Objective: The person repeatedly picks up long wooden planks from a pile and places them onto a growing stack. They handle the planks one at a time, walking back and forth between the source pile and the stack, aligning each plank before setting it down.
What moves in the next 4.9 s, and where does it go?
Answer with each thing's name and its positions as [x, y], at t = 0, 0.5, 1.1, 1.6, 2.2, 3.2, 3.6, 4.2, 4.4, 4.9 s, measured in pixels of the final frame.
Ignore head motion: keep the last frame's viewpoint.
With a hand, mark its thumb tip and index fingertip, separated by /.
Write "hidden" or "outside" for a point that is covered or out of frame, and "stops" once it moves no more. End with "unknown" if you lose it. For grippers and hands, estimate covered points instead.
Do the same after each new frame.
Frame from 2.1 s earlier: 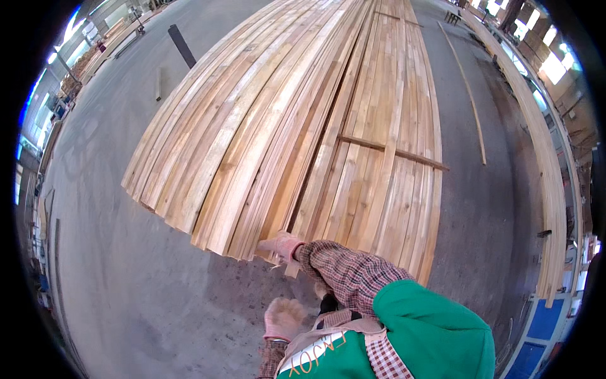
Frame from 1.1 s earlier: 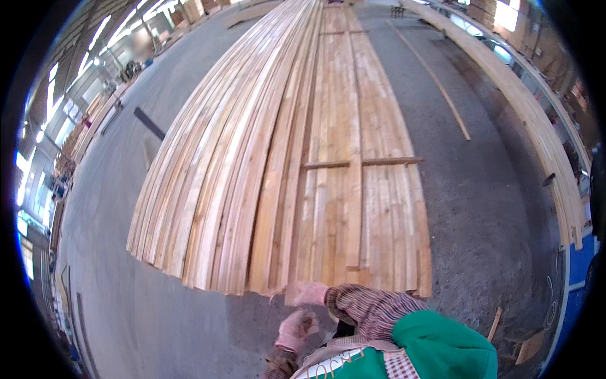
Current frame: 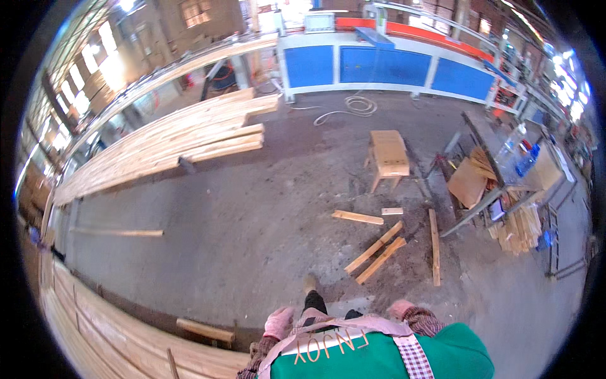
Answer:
bundle of long wooden planks: [161, 124] [161, 124] [161, 124] [161, 124] [161, 124] [192, 162] [167, 157] [144, 176] [127, 207] [122, 261]
left hand: [293, 314]/[292, 311] [292, 91]/[289, 109] [354, 33]/[364, 28] [299, 93]/[299, 99] [274, 130]/[271, 138] [249, 130]/[250, 148] [244, 128]/[243, 153] [215, 142]/[225, 153] [190, 197]/[207, 204] [186, 271]/[199, 278]
right hand: [389, 312]/[389, 311] [379, 259]/[384, 260] [384, 204]/[386, 212] [365, 157]/[369, 161] [267, 121]/[269, 134] [233, 129]/[235, 144] [233, 128]/[235, 140] [206, 143]/[212, 157] [179, 195]/[191, 214] [177, 268]/[190, 284]

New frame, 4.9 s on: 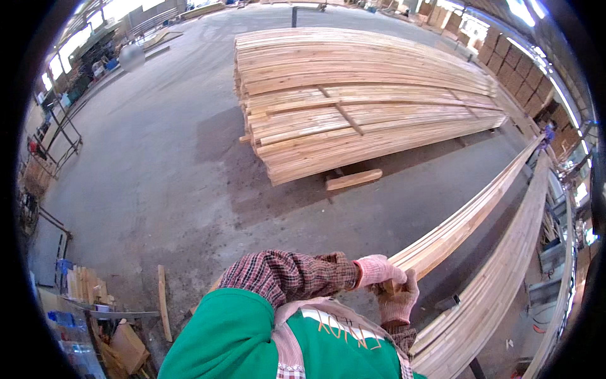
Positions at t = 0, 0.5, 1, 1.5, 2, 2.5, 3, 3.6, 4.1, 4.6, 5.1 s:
bundle of long wooden planks: [473, 213] [457, 212] [459, 189] [396, 107] [350, 67] [346, 82] [345, 97] [369, 89] stops
left hand: [405, 279]/[391, 277] [392, 274]/[382, 273] [387, 238]/[379, 241] [310, 124]/[312, 133] [261, 63]/[266, 70] [258, 72]/[261, 78] [259, 80]/[265, 87] [236, 117]/[236, 122] [242, 120]/[242, 124] [259, 132]/[259, 138] [271, 225]/[268, 222]
right hand: [416, 272]/[398, 264] [403, 265]/[385, 257] [391, 232]/[380, 228] [318, 122]/[312, 123] [269, 60]/[264, 63] [265, 73]/[263, 75] [265, 75]/[264, 80] [254, 111]/[258, 112] [256, 117]/[257, 116] [278, 163]/[283, 159] [251, 287]/[256, 290]

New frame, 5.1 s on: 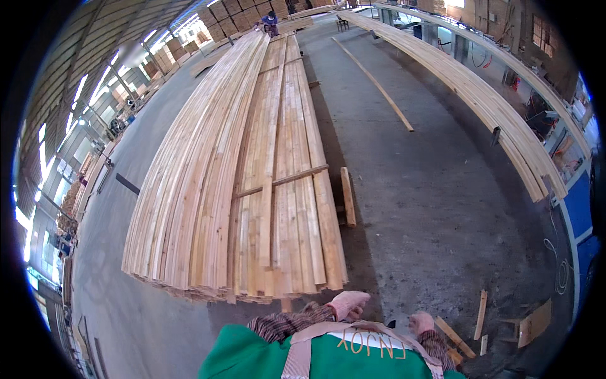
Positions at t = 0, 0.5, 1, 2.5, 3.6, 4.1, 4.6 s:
bundle of long wooden planks: [228, 161] [228, 161] [228, 161] [228, 161] [228, 161] [242, 125] [235, 133]
left hand: [364, 298]/[360, 301] [416, 282]/[411, 287] [410, 231]/[411, 228] [325, 119]/[328, 122] [244, 133]/[246, 134] [239, 154]/[240, 156] [304, 123]/[304, 126]
right hand: [407, 324]/[411, 321] [418, 326]/[421, 324] [459, 255]/[461, 255] [357, 104]/[355, 105] [255, 109]/[257, 110] [244, 112]/[244, 113] [296, 110]/[297, 112]

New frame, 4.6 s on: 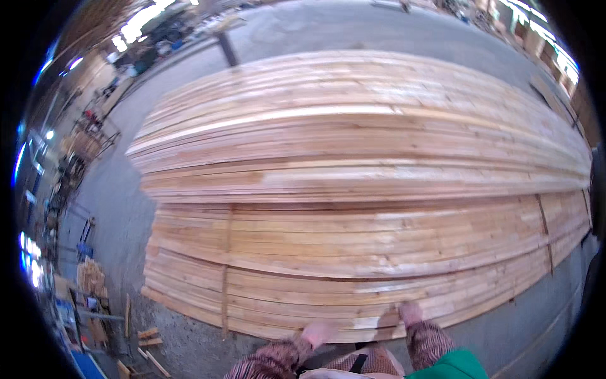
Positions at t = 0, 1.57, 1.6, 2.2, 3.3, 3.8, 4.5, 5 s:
left hand: [332, 332]/[333, 328] outside outside unknown
right hand: [401, 308]/[402, 308] [187, 329]/[189, 326] [185, 329]/[186, 326] [138, 365]/[140, 363] outside/[138, 378] outside outside unknown

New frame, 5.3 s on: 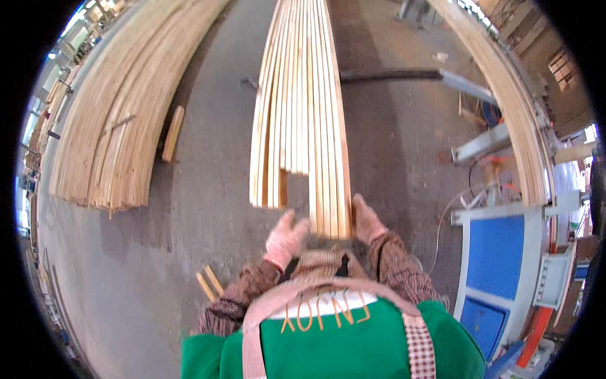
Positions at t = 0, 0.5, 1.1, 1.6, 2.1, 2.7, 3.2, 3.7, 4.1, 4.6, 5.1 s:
bundle of long wooden planks: [325, 118] [325, 66] [335, 63] [283, 37] [176, 56] [113, 93] [88, 119] [68, 131] [67, 138] [74, 145] [77, 147]
left hand: [306, 225]/[289, 214] [345, 225]/[300, 217] [359, 189]/[342, 186] [287, 107]/[299, 124] [148, 131]/[166, 138] [91, 158]/[102, 159] [72, 177]/[78, 175] [53, 179]/[58, 177] [57, 190]/[60, 188] [63, 209]/[64, 213] [67, 206]/[68, 207]
right hand: [354, 197]/[341, 204] [342, 188]/[314, 193] [359, 140]/[336, 148] [279, 65]/[273, 84] [150, 106]/[165, 113] [93, 141]/[101, 144] [78, 160]/[81, 163] [57, 166]/[60, 166] [56, 176]/[61, 179] [68, 187]/[71, 190] [78, 195]/[79, 194]

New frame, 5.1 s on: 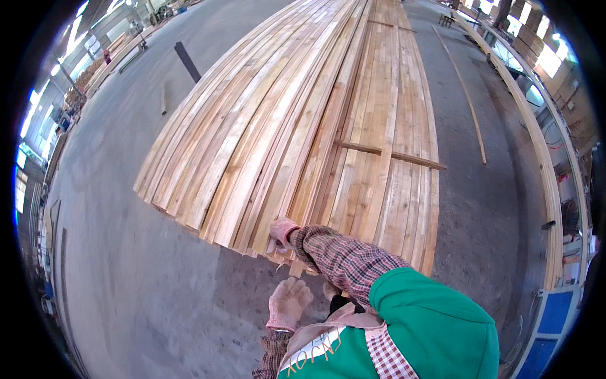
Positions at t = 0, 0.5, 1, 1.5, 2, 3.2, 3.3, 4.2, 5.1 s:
bundle of long wooden planks: [553, 186] [553, 186] [553, 186] [553, 186] [553, 186] [553, 186] [553, 186] [548, 208] [559, 204]
left hand: [284, 281]/[292, 284] [331, 299]/[333, 304] [454, 323]/[449, 324] [486, 315]/[484, 315] [533, 293]/[531, 293] [549, 271]/[542, 281] [547, 270]/[543, 278] [554, 267]/[551, 268] [572, 266]/[562, 266]
right hand: [278, 241]/[279, 237] [385, 287]/[386, 284] [436, 361]/[437, 359] [428, 369]/[427, 369] [459, 363]/[457, 365] [546, 310]/[544, 311] [551, 298]/[548, 299] [557, 258]/[549, 261] [570, 253]/[566, 252]

